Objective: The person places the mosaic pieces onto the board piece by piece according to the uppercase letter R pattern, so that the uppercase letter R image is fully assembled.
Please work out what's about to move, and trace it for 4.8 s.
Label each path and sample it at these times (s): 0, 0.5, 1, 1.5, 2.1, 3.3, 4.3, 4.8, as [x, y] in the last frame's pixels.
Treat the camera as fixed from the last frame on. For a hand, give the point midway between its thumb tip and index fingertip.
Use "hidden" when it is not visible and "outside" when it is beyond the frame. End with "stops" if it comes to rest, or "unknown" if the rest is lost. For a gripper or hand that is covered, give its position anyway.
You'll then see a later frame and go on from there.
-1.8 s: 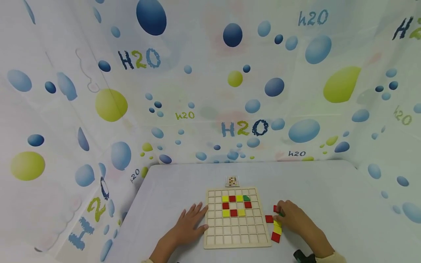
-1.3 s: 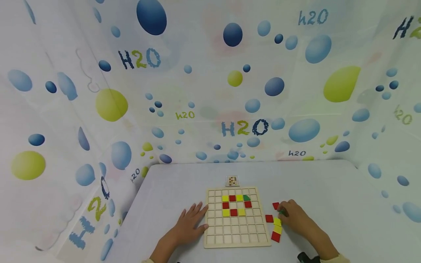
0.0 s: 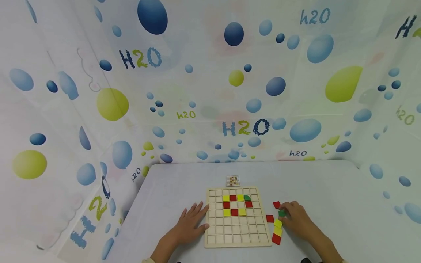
green quarter-circle tile: [282, 213] [278, 211] [257, 210] [251, 211] stops
yellow square tile: hidden hidden [290, 206] [290, 206] [290, 206] [291, 204] [280, 194] [279, 195]
right hand: [274, 215] [269, 213] [248, 211] [244, 215] [243, 214] [285, 205] [274, 196] [270, 205]

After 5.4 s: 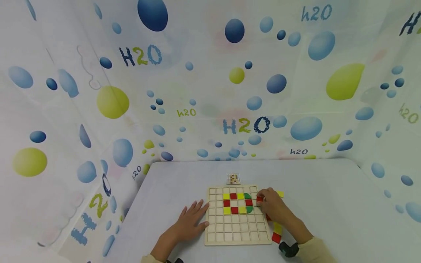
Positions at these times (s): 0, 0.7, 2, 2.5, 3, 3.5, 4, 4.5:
red square tile: [261, 199] [228, 219] stops
yellow square tile: [281, 194] [281, 194] [280, 194] [277, 195] [265, 199] [238, 212] [234, 219] [234, 219]
right hand: [251, 201] [220, 220] [272, 193] [269, 196] [256, 200] [229, 215] [227, 222] [228, 221]

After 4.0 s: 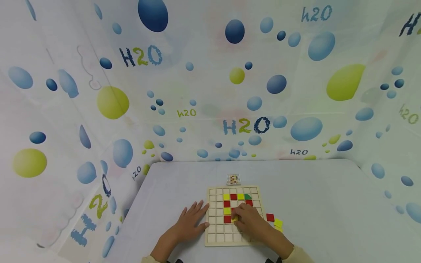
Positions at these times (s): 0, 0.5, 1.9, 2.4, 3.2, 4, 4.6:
yellow square tile: [278, 223] [278, 223] [278, 223] hidden hidden [287, 214] [279, 206]
right hand: [227, 222] [229, 221] [231, 220] [260, 212] [275, 218] [279, 216] [272, 208]

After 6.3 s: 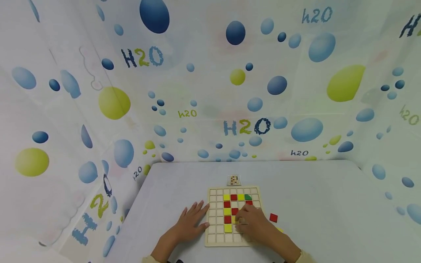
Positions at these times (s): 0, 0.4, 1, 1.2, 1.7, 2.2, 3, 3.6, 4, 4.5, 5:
red square tile: [274, 218] [274, 218] [272, 214] [269, 212] [251, 209] [243, 226] [243, 231] [243, 230] stops
right hand: [230, 226] [264, 215] [264, 216] [261, 213] [242, 215] [234, 228] [234, 233] [235, 232] [237, 231] [237, 231] [258, 224]

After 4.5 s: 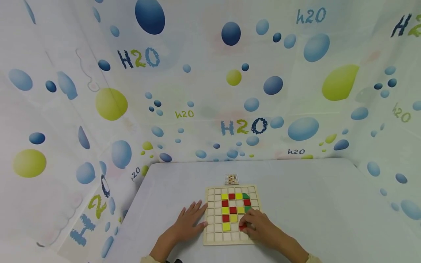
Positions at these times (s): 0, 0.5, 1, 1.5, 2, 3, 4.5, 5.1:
red square tile: [274, 237] [274, 237] [274, 237] [274, 237] [274, 237] [274, 237] [256, 223] [225, 238]
right hand: [235, 229] [256, 222] [270, 235] [269, 225] [267, 224] [270, 223] [247, 225] [218, 242]

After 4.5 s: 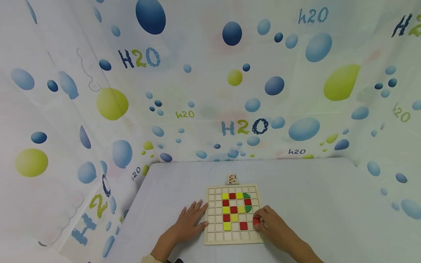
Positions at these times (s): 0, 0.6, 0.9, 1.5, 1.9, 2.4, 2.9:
red square tile: [257, 223] [226, 237] stops
right hand: [248, 225] [219, 242] [220, 241] [221, 239] [241, 224] [275, 223] [267, 222]

